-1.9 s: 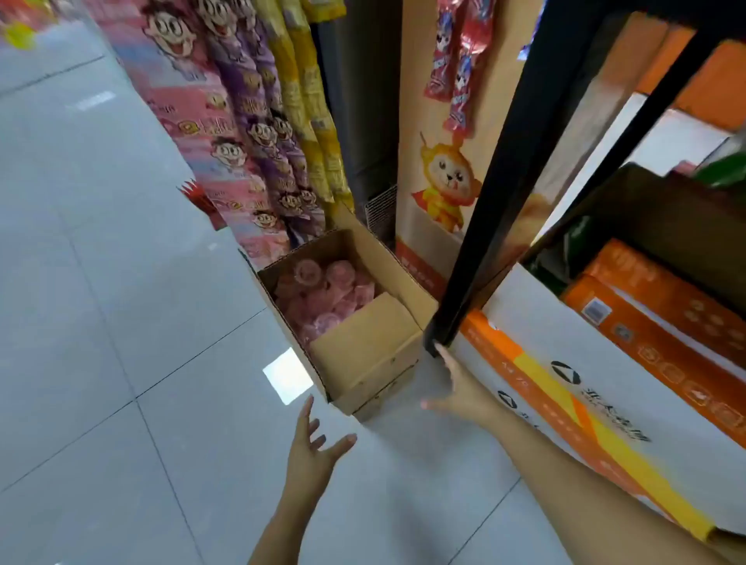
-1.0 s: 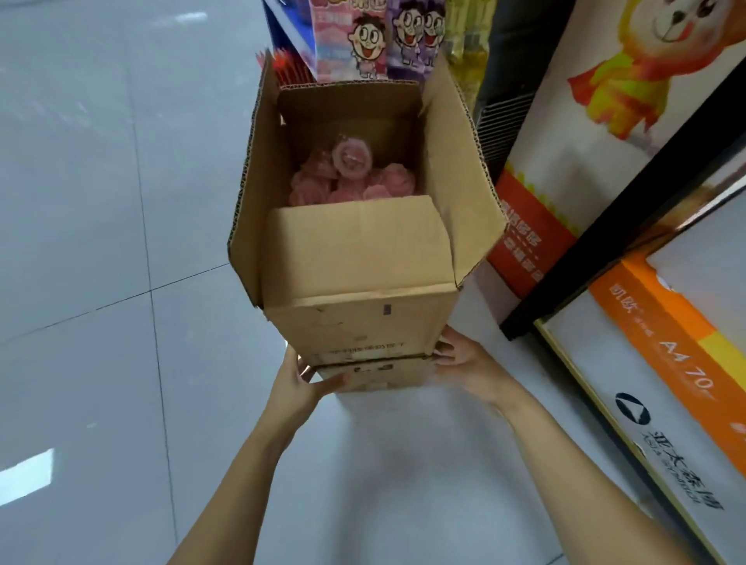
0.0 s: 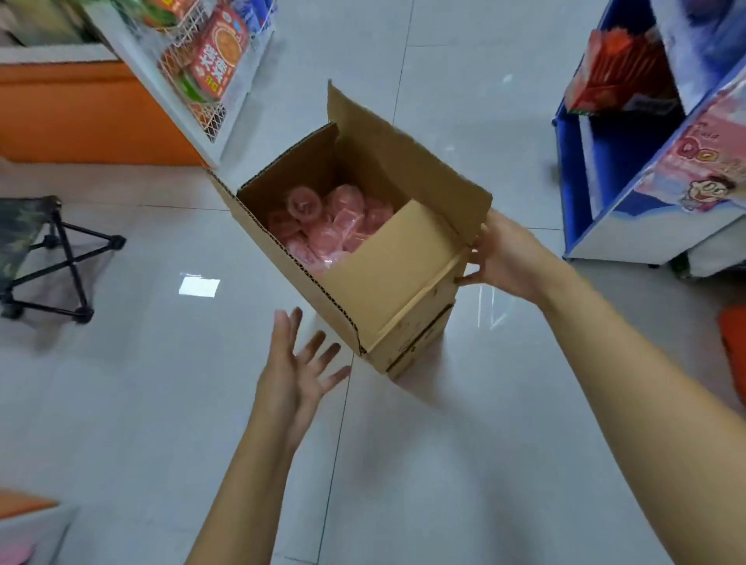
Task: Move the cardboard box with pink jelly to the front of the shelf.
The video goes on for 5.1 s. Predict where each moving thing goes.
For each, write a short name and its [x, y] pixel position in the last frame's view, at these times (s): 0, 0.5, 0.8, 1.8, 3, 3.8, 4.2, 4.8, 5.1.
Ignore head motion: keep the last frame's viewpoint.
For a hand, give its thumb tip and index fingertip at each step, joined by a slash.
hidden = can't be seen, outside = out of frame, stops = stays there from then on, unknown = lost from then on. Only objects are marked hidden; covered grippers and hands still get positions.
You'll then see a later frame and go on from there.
cardboard box of pink jelly: [356, 239] [345, 233] [327, 229] [239, 168] outside outside outside outside outside
cardboard box of yellow jelly: [420, 344] [420, 344] [420, 344] hidden [181, 314] [93, 363] [62, 383] [81, 369] [92, 358]
left hand: [299, 314]/[313, 307] [359, 256]/[282, 268] [344, 252]/[268, 266] [281, 187]/[203, 225] outside outside outside outside outside
right hand: [461, 208]/[438, 223] [430, 241]/[464, 218] [400, 241]/[403, 227] [317, 177]/[317, 176] [2, 211]/[37, 221] outside outside outside outside

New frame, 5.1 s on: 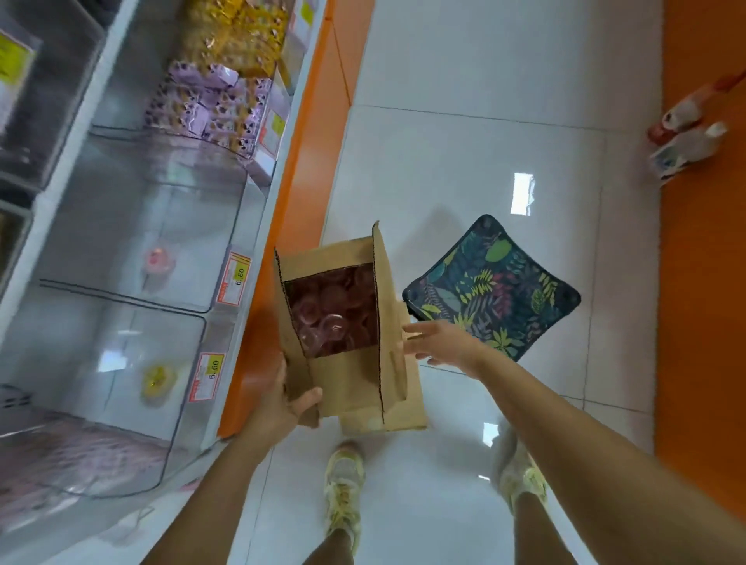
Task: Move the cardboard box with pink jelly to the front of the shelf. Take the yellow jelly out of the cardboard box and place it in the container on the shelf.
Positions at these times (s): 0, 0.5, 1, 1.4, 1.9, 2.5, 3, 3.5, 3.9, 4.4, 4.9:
cardboard box of pink jelly: [340, 326] [341, 335] [339, 331] [345, 328] [341, 324] [355, 274] [383, 168] [366, 188] [346, 210] [346, 198] [346, 198]
cardboard box of yellow jelly: [390, 408] [390, 408] [390, 408] [390, 408] [390, 408] [390, 408] [390, 408] [390, 408] [390, 408] [385, 378] [380, 369]
left hand: [329, 385]/[299, 350] [289, 404]/[284, 404] [278, 391]/[274, 396] [303, 400]/[303, 422] [329, 329]/[342, 358] [334, 368]/[343, 358] [353, 233]/[354, 232] [337, 243]/[342, 235] [322, 267]/[329, 261] [363, 339]/[327, 338] [347, 358]/[331, 354]
right hand: [395, 347]/[401, 329] [381, 209]/[391, 205] [266, 237]/[230, 202] [253, 270]/[218, 275] [309, 280]/[311, 248] [335, 171]/[346, 169] [382, 61]/[394, 57] [367, 110]/[377, 107] [343, 137]/[349, 136] [334, 274]/[332, 264] [352, 320]/[328, 318]

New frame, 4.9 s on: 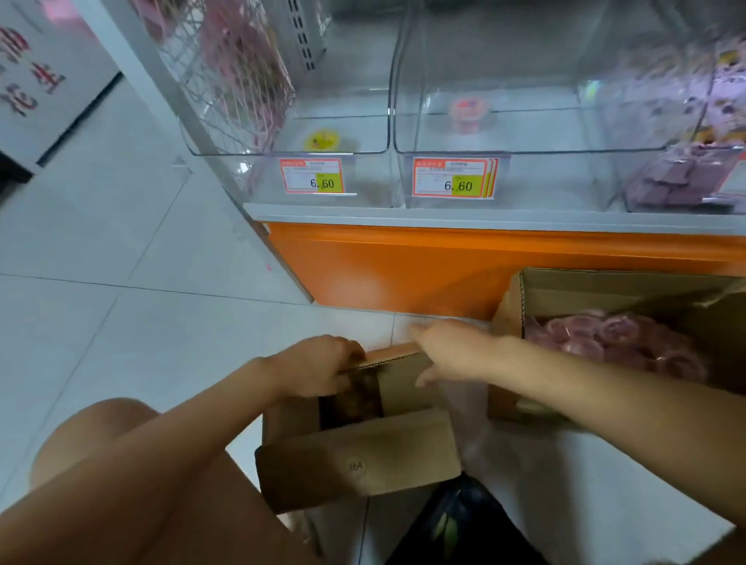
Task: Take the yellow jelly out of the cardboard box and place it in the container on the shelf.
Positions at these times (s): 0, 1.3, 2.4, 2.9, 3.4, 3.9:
cardboard box of yellow jelly: [359, 429] [395, 347] [397, 362] [397, 367] [392, 355] [397, 326]
left hand: [357, 376]/[365, 352] [369, 352]/[336, 338] [314, 398]/[307, 392] [302, 372]/[312, 361] [344, 303]/[333, 314] [380, 358]/[376, 356]
right hand: [417, 380]/[417, 343] [437, 354]/[429, 353] [443, 453]/[439, 399] [473, 393]/[471, 362] [470, 335]/[481, 326] [445, 358]/[445, 342]

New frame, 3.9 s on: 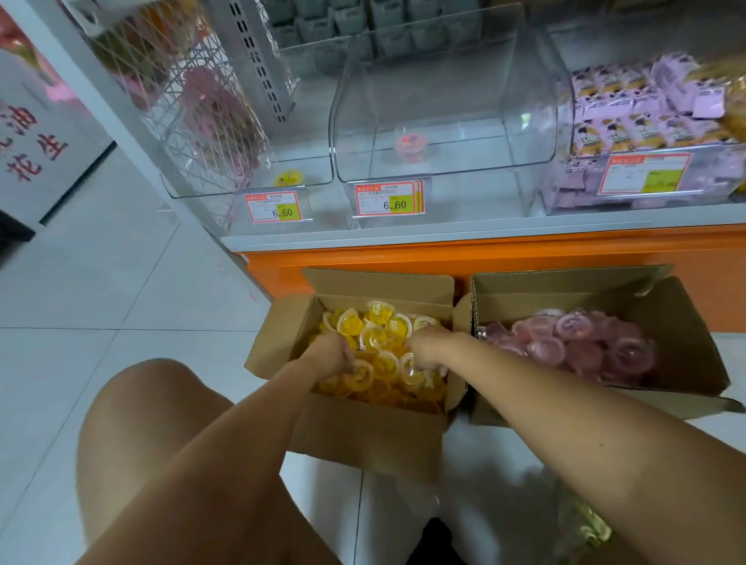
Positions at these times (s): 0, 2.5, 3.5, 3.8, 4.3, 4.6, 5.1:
yellow jelly cup: [290, 178] [290, 178] [309, 124] [310, 125] [313, 125] [316, 127] [320, 131]

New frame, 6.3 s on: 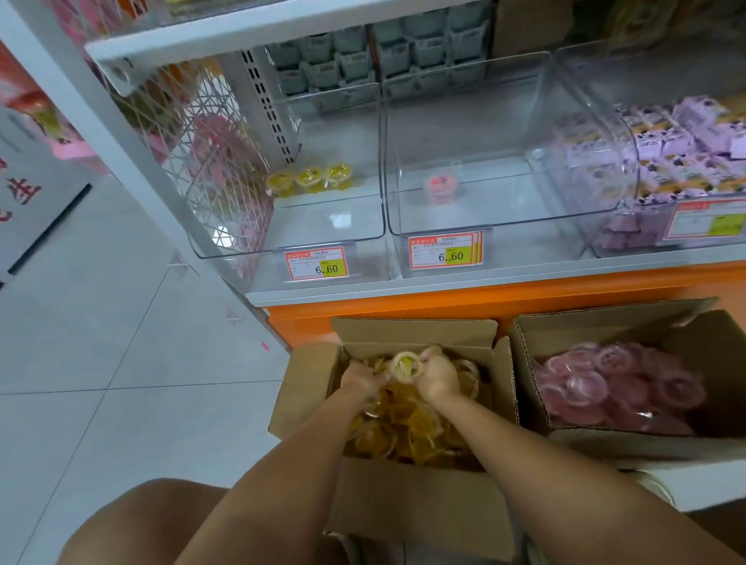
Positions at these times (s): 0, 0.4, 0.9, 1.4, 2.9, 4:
yellow jelly cup: [378, 369] [386, 377] [330, 224] [294, 220] [280, 195] [275, 198]
yellow jelly cup: [407, 366] [413, 379] [386, 223] [357, 189] hidden [369, 166]
left hand: [393, 374]/[379, 381] [386, 385]/[380, 382] [313, 222]/[307, 237] [275, 215]/[275, 212] [284, 201]/[274, 203] [410, 402]/[401, 384]
right hand: [419, 373]/[422, 360] [430, 374]/[424, 378] [383, 188]/[379, 194] [351, 167]/[352, 173] [325, 165]/[342, 154] [475, 383]/[469, 392]

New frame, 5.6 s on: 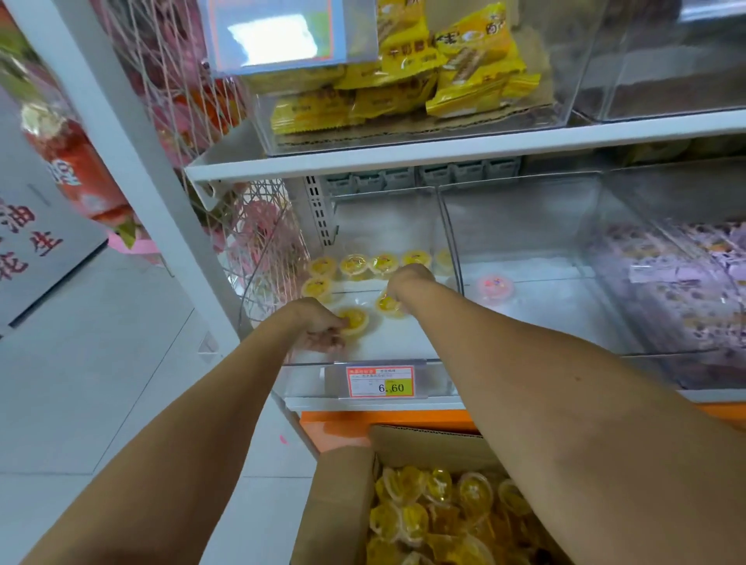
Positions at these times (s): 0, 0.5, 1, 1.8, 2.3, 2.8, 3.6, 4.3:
yellow jelly cup: [351, 319] [353, 303] [349, 292] stops
yellow jelly cup: [389, 303] [390, 301] [385, 291] stops
yellow jelly cup: hidden hidden hidden hidden hidden [416, 521] [369, 306] [342, 340]
yellow jelly cup: hidden hidden hidden hidden hidden [475, 532] [441, 269] [415, 314]
left hand: [352, 325]/[338, 336] [350, 310]/[344, 315] [340, 300]/[337, 298] [341, 283]/[340, 304] [399, 514]/[380, 520] [409, 533]/[396, 524] [378, 332]/[351, 299] [341, 352]/[330, 344]
right hand: [400, 284]/[397, 293] [388, 297]/[386, 297] [393, 284]/[398, 278] [401, 286]/[414, 299] [487, 509]/[482, 518] [472, 527]/[486, 517] [454, 285]/[435, 261] [418, 301]/[413, 296]

